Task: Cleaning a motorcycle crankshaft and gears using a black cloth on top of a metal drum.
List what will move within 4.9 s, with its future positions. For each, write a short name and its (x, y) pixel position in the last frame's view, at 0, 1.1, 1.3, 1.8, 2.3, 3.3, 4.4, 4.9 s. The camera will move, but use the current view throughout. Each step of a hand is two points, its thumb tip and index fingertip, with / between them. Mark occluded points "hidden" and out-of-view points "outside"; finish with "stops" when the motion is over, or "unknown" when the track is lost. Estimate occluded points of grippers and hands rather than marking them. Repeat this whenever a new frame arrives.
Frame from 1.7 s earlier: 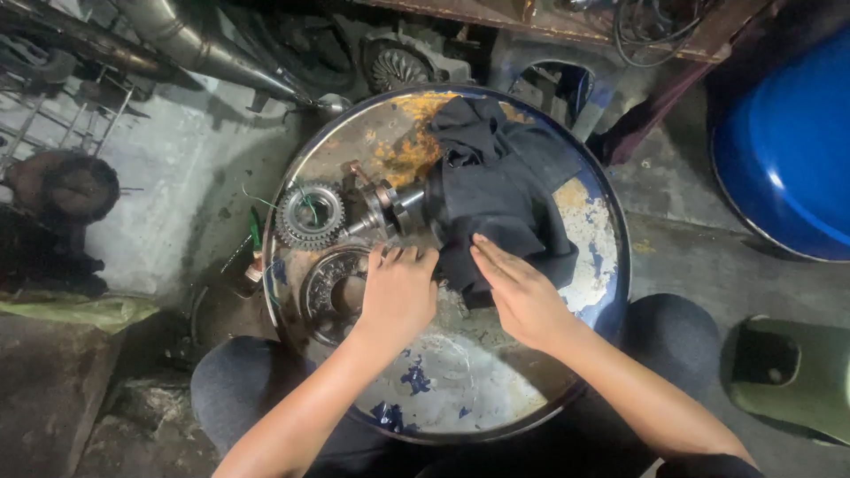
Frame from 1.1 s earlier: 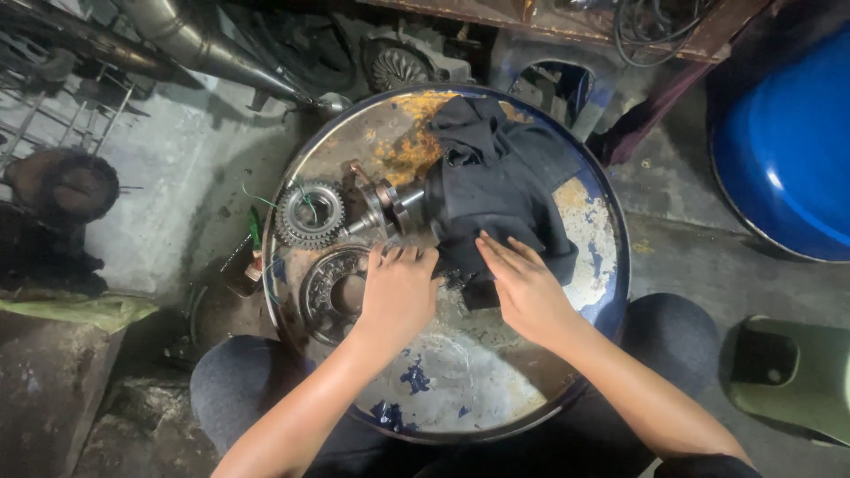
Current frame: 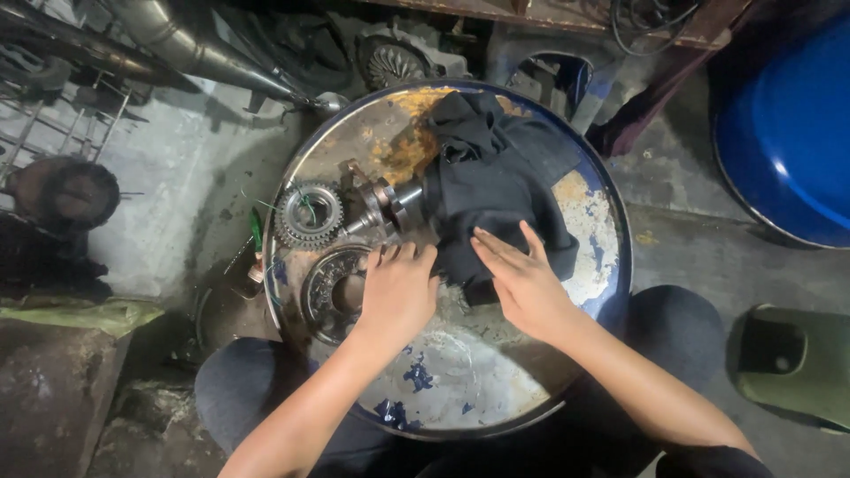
left hand: (432, 280)/(430, 258) (432, 279)/(430, 256) (436, 280)/(430, 258) (436, 279)/(430, 257) (436, 278)/(430, 257) (453, 274)/(434, 252) (452, 266)/(438, 253) (447, 263)/(436, 254)
right hand: (495, 272)/(473, 241) (494, 280)/(468, 249) (501, 272)/(478, 239) (504, 274)/(478, 237) (486, 288)/(477, 236) (485, 283)/(472, 247) (493, 278)/(477, 243) (481, 287)/(457, 251)

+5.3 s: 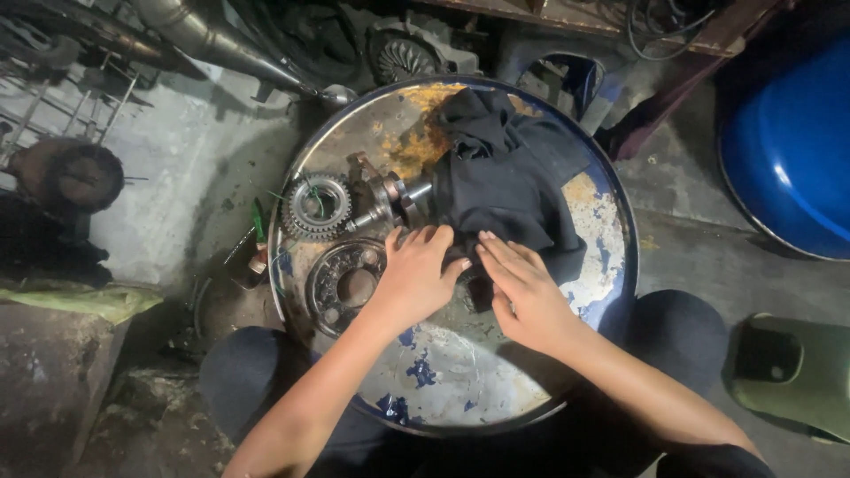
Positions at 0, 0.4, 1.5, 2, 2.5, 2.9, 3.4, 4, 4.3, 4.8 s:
right hand: (496, 283)/(475, 249) (495, 280)/(480, 245) (495, 294)/(492, 233) (487, 297)/(500, 230) (490, 297)/(497, 230) (488, 291)/(494, 230) (487, 298)/(489, 236) (487, 295)/(488, 236) (486, 294)/(487, 236) (488, 282)/(484, 238)

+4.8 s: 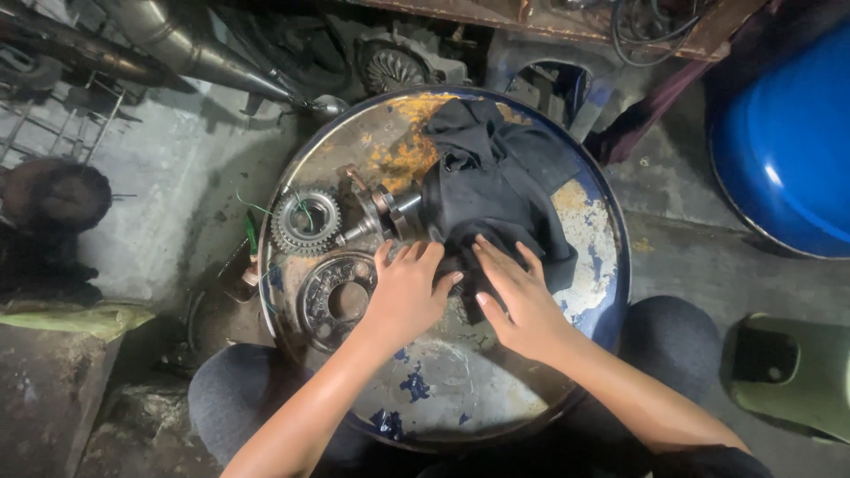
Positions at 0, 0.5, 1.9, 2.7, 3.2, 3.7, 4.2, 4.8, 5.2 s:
right hand: (478, 294)/(473, 250) (478, 304)/(477, 263) (484, 307)/(477, 256) (487, 307)/(478, 256) (483, 310)/(474, 253) (486, 310)/(476, 254) (491, 314)/(481, 260) stops

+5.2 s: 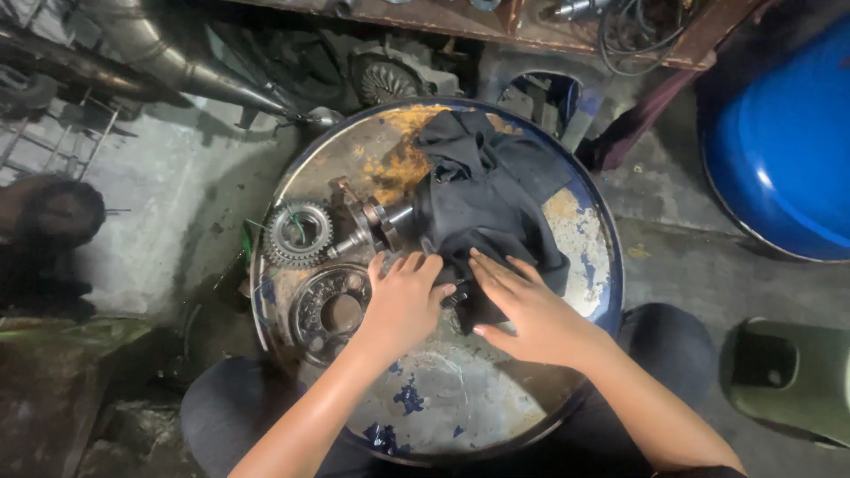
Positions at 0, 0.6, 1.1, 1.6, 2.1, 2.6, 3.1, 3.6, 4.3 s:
left hand: (447, 287)/(437, 275) (448, 287)/(436, 278) (448, 287)/(436, 276) (451, 287)/(439, 276) (461, 289)/(448, 275) (473, 285)/(460, 267) stops
right hand: (475, 329)/(466, 266) (478, 326)/(467, 268) (473, 325)/(468, 269) (471, 313)/(471, 270) (488, 287)/(483, 263) (483, 310)/(490, 267) (484, 310)/(484, 268) (490, 307)/(491, 265) (480, 308)/(483, 264)

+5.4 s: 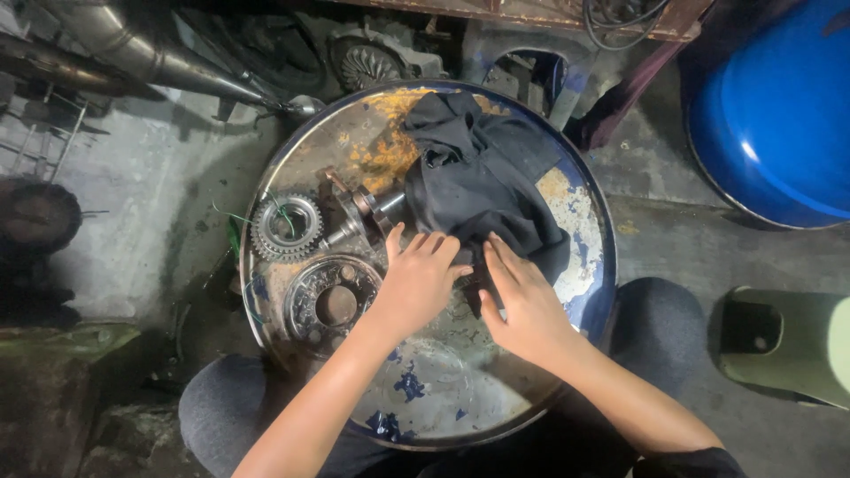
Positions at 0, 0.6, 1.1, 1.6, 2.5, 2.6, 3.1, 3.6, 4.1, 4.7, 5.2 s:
right hand: (478, 290)/(482, 245) (480, 284)/(483, 240) (478, 285)/(481, 244) (488, 284)/(484, 251) (492, 274)/(481, 250) (491, 277)/(486, 244) (488, 284)/(490, 244) (482, 295)/(486, 242) (480, 298)/(484, 245) (485, 289)/(490, 244) (485, 286)/(481, 242)

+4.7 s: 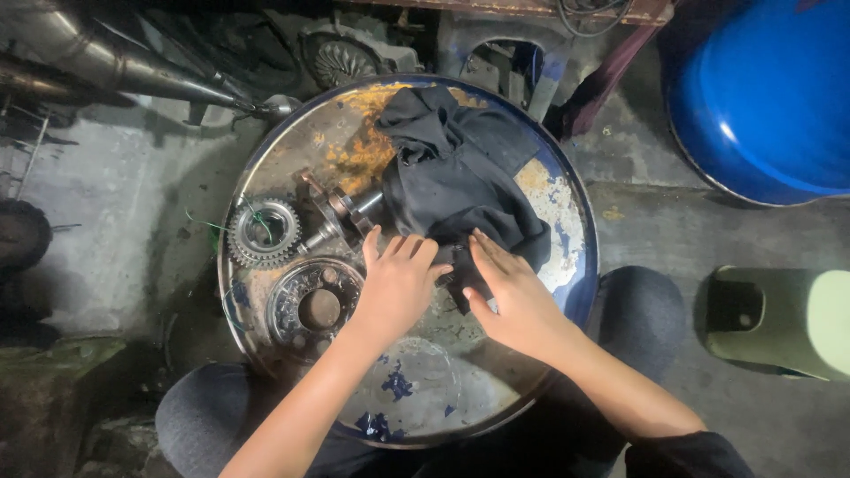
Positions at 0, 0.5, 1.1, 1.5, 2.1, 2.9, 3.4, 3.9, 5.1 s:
right hand: (465, 289)/(467, 242) (464, 286)/(458, 241) (469, 282)/(466, 242) (469, 280)/(461, 242) (470, 281)/(464, 242) (473, 282)/(461, 245) (483, 263)/(467, 255) (469, 272)/(456, 242) (471, 262)/(468, 247)

